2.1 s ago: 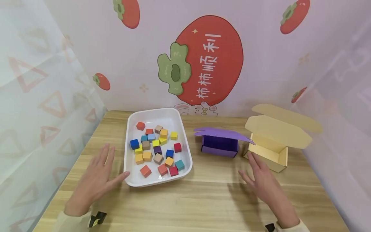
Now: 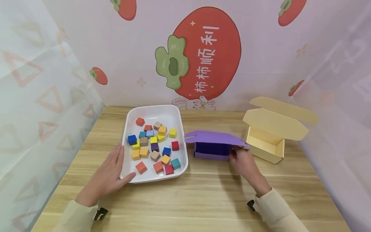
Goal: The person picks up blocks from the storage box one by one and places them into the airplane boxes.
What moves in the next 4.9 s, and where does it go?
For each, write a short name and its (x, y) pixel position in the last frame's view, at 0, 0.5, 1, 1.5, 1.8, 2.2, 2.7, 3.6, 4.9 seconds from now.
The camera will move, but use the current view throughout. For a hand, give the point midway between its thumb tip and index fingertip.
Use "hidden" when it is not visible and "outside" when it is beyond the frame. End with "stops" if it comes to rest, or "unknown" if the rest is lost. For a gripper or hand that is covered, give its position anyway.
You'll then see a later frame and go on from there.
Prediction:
purple cardboard box: (213, 146) (213, 147) (213, 147) (214, 149) (214, 147) (215, 141) (214, 136) stops
left hand: (129, 161) (128, 161) (152, 159) (201, 156) (200, 157) (200, 161) (200, 162) (201, 162) (133, 156)
right hand: (232, 151) (232, 151) (234, 148) (239, 139) (240, 133) (238, 117) (231, 99) (232, 105) (233, 147)

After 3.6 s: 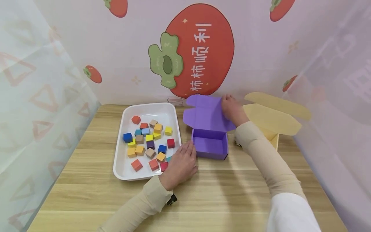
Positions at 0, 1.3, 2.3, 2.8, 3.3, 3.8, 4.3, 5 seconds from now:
purple cardboard box: (210, 131) (211, 132) (200, 132) (200, 128) stops
crimson cube block: (170, 143) (170, 143) (170, 143) (170, 143) (170, 145) (169, 144) (186, 132) (189, 142)
left hand: (196, 157) (128, 153) (127, 158) stops
right hand: (226, 101) (228, 142) (208, 136) (173, 141) (170, 143) (169, 142) (185, 135) (191, 143)

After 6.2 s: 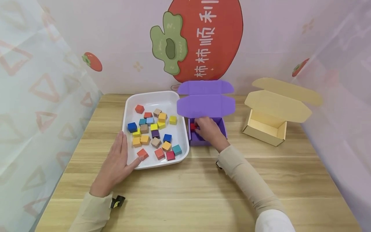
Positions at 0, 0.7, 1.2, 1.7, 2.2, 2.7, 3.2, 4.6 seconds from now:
teal cube block: (177, 150) (177, 150) (177, 150) (176, 149) (178, 141) (200, 124) (201, 129) hidden
right hand: (196, 129) (189, 126) (178, 147) (177, 151) (180, 143) (203, 127) (206, 131) (181, 129)

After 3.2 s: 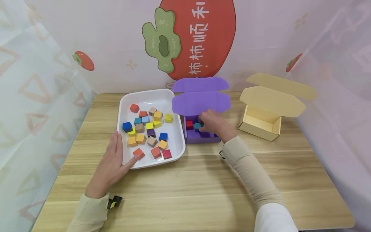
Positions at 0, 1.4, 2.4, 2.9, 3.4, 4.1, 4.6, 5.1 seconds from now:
dark blue cube block: (163, 137) (163, 137) (164, 136) (174, 125) (199, 118) (203, 124) stops
right hand: (202, 129) (176, 127) (165, 137) (176, 127) (201, 120) (207, 126) (207, 123) (192, 121)

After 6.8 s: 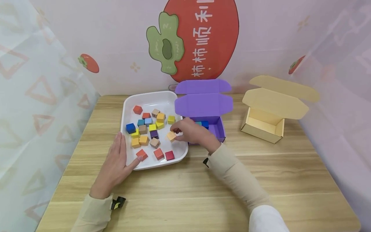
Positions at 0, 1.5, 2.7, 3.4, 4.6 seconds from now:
light orange cube block: (172, 136) (212, 126) stops
crimson cube block: (170, 155) (170, 155) (170, 155) (170, 155) (185, 128)
right hand: (172, 138) (213, 128) (205, 124) (172, 152) (188, 131)

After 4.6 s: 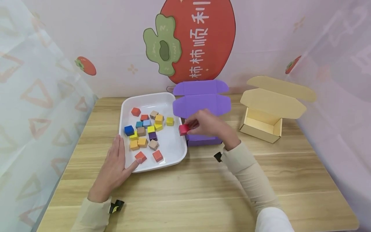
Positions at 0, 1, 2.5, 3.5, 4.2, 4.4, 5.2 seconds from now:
coral red cube block: (158, 156) (158, 156) (158, 156) (167, 145) (192, 130) (192, 132) (192, 136)
right hand: (186, 132) (193, 134) (158, 153) (168, 147) (194, 133) (195, 134) (195, 136)

